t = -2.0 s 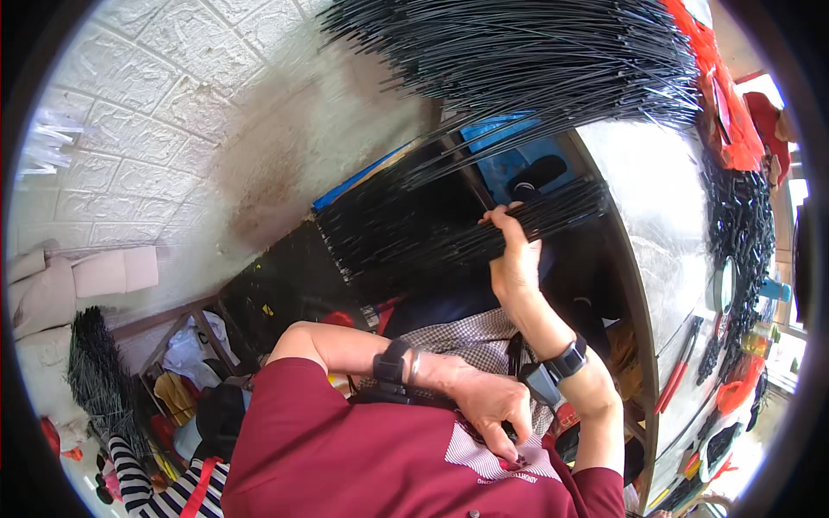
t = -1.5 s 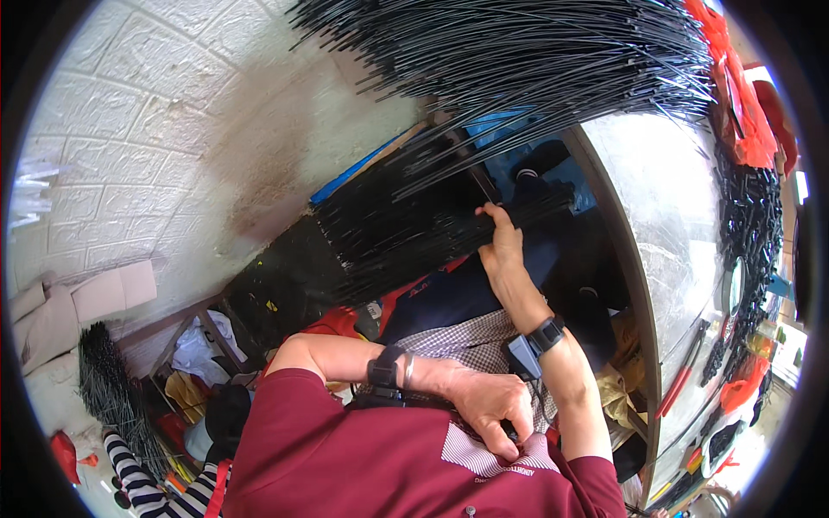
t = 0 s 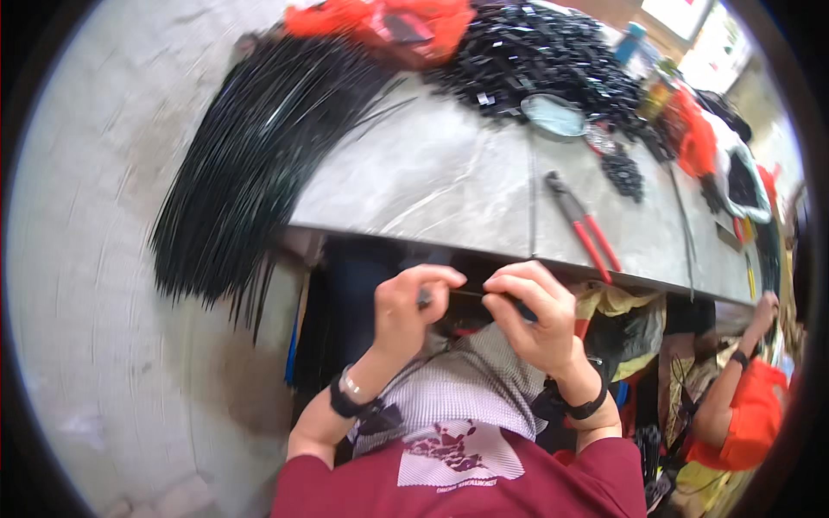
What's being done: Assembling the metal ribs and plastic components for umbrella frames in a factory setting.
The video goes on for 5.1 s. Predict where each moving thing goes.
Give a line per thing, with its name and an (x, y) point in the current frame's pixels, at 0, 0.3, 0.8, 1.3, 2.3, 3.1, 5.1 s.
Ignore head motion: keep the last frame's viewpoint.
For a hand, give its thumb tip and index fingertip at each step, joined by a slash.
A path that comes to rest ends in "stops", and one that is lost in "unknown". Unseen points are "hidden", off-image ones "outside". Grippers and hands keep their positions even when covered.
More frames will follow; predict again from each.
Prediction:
large bundle of black umbrella ribs: hidden hidden (623, 492) (623, 492) (623, 492) (602, 381) hidden
slim set of black umbrella ribs with hub: (425, 300) (425, 285) (454, 286) (444, 298) (484, 296) (465, 280) (457, 377)
left hand: (413, 269)/(457, 285) (407, 248)/(449, 276) (447, 251)/(468, 287) (437, 266)/(457, 298) (488, 267)/(495, 298) (468, 247)/(476, 277) (515, 419)/(511, 413)
right hand: (501, 290)/(506, 276) (582, 240)/(598, 220) (567, 275)/(579, 262) (579, 118)/(580, 103) outside/(663, 485) (607, 412)/(642, 375) unknown

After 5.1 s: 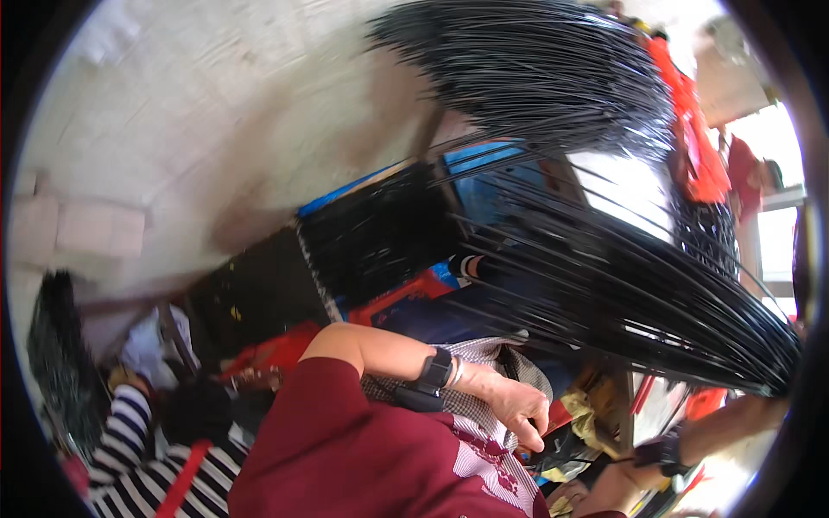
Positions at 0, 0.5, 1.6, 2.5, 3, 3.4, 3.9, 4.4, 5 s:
slim set of black umbrella ribs with hub: (516, 382) (507, 383) (509, 367) (532, 358) (530, 355) (533, 361) (537, 359) (528, 353) (529, 356)
left hand: (533, 451)/(521, 442) (503, 465)/(495, 451) (510, 439)/(507, 432) (567, 419)/(544, 416) (542, 423)/(528, 415) (532, 430)/(525, 420) (534, 424)/(527, 414) (542, 416)/(529, 411) (559, 406)/(548, 406)

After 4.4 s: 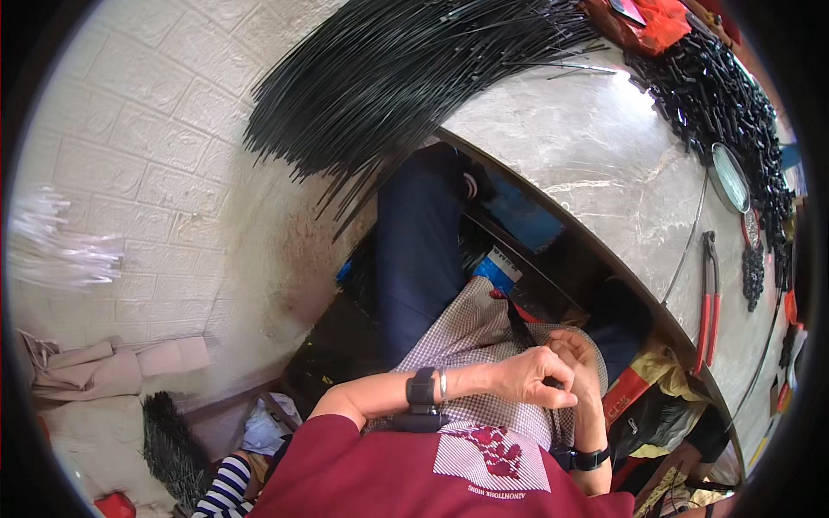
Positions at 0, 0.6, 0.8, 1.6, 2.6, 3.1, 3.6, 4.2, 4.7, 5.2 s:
left hand: (563, 405)/(551, 401) (568, 392)/(564, 392) (567, 392)/(562, 392) (564, 397)/(553, 396) (574, 394)/(565, 391) (577, 387)/(566, 386) (582, 388)/(573, 385) (576, 392)/(566, 389) (562, 408)/(551, 400) (561, 404)/(548, 396)
right hand: (555, 344)/(551, 335) (565, 355)/(564, 342) (567, 355)/(566, 343) (565, 354)/(563, 345) (568, 358)/(567, 345) (570, 353)/(564, 343) (574, 360)/(569, 349) (561, 353)/(559, 341) (557, 351)/(552, 344) (571, 340)/(565, 333)

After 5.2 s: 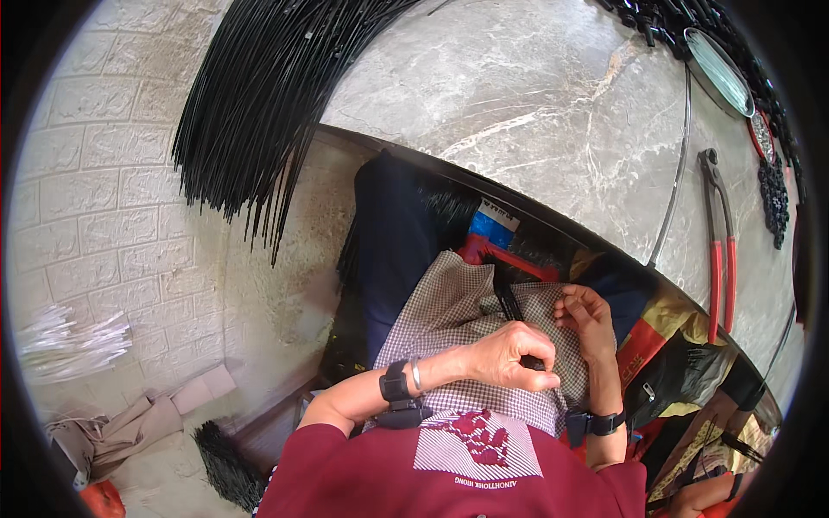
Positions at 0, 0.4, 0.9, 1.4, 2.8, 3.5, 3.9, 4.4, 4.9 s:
slim set of black umbrella ribs with hub: (513, 313) (509, 311) (511, 310) (512, 312) (504, 255) (525, 232) (521, 242) (512, 258) (507, 257)
red-handled pincers: (721, 241) (721, 241) (721, 241) (721, 241) (714, 237) (564, 342) (562, 347) (563, 357) (556, 367)
left hand: (548, 385)/(535, 376) (540, 384)/(526, 375) (528, 385)/(518, 376) (528, 398)/(517, 386) (487, 215)/(512, 267) (509, 169)/(566, 238) (511, 180)/(572, 248) (513, 206)/(560, 272) (499, 203)/(554, 265)
right hand: (568, 297)/(562, 290) (561, 295)/(555, 286) (563, 301)/(557, 292) (564, 292)/(558, 283) (714, 266)/(737, 245) (572, 379)/(557, 338) (581, 384)/(551, 349) (573, 392)/(544, 381) (574, 395)/(549, 371)

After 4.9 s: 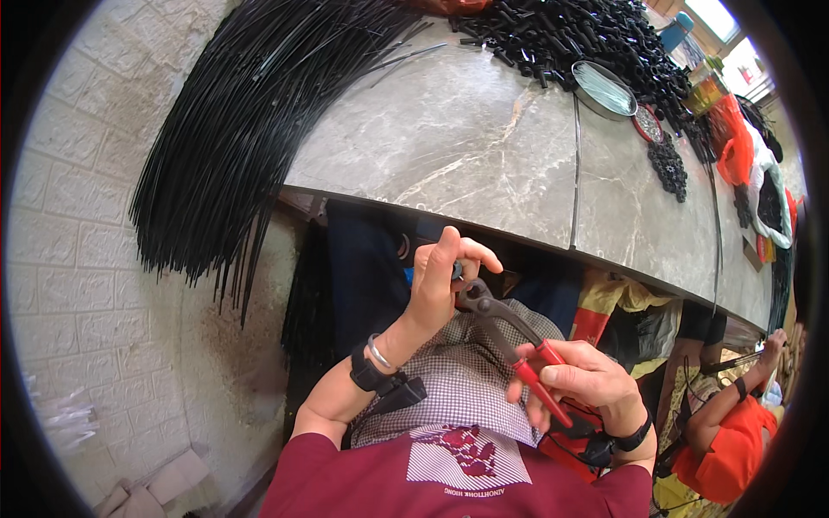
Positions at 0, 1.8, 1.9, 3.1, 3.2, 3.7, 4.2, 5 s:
slim set of black umbrella ribs with hub: (456, 272) (628, 214) (602, 221) (639, 255) (641, 253) (638, 247) (632, 246) (595, 281)
red-handled pincers: (521, 350) (642, 217) stops
left hand: (443, 229)/(494, 272) (542, 304)/(531, 280) (492, 306)/(484, 287) (511, 173)/(508, 170) (520, 176)/(516, 172) (530, 166)/(526, 162) (523, 166)/(519, 163) (315, 319)/(322, 322)
right hand: (545, 361)/(516, 357) (639, 207)/(643, 222) (637, 201)/(638, 210) (602, 256)/(597, 266) (603, 255)/(598, 267) (609, 248)/(602, 263) (610, 240)/(603, 267) (657, 208)/(653, 239)

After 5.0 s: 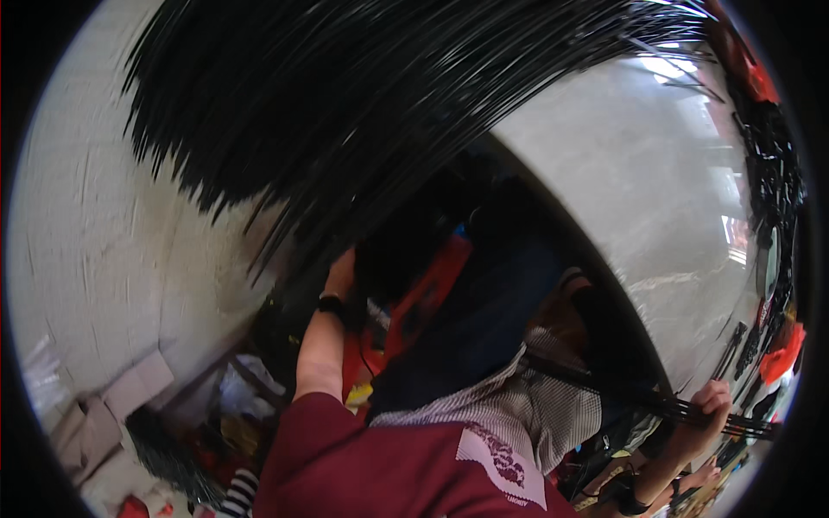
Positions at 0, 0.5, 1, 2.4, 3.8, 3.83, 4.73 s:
slim set of black umbrella ribs with hub: (654, 401) (676, 412) (569, 367) (430, 300) (464, 315) (481, 317) hidden
black umbrella rib set with plastic runner: hidden (327, 275) (339, 310) (412, 309) (464, 315) (481, 317) hidden
left hand: (354, 230)/(359, 235) (339, 288)/(339, 287) (356, 329)/(352, 313) (414, 332)/(404, 307) (518, 389)/(485, 304) (501, 385)/(464, 292) (355, 266)/(342, 252)

